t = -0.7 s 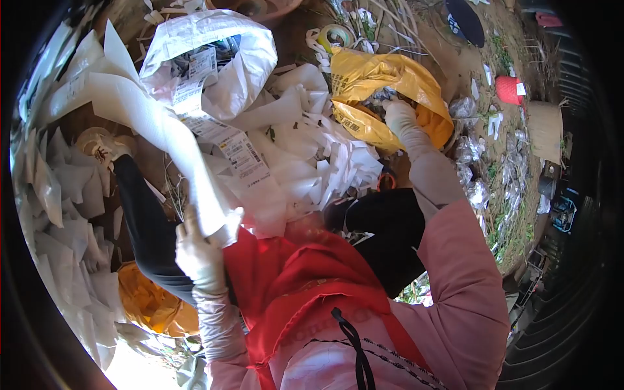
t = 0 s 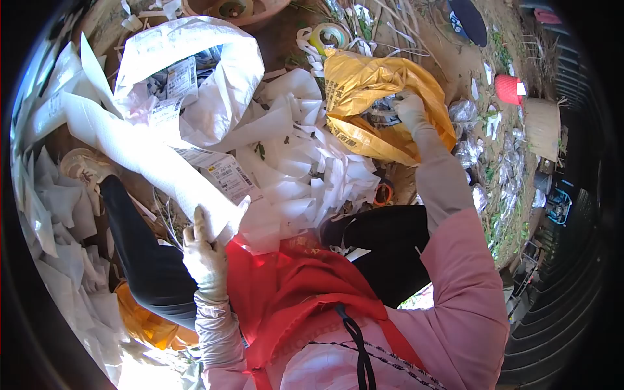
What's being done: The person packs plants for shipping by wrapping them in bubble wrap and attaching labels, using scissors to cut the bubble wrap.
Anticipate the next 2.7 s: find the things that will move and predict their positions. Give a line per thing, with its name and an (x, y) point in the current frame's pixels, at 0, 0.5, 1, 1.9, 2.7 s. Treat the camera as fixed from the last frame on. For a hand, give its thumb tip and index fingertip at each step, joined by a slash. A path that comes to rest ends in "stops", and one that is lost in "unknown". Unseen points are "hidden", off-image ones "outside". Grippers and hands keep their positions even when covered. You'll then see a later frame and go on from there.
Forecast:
white bubble wrap sheet: (148, 158) (152, 167) (143, 171) (133, 176) (190, 288)
small blue and white packet: hidden (414, 107) (362, 130) (185, 227) (263, 222)
left hand: (209, 242)/(197, 205) (210, 233)/(185, 210) (207, 249)/(182, 216) (210, 229)/(191, 205) (268, 306)/(258, 291)
right hand: (390, 102)/(394, 99) (420, 109)/(420, 103) (259, 66)/(270, 60) (198, 209)/(188, 205) (283, 238)/(288, 233)

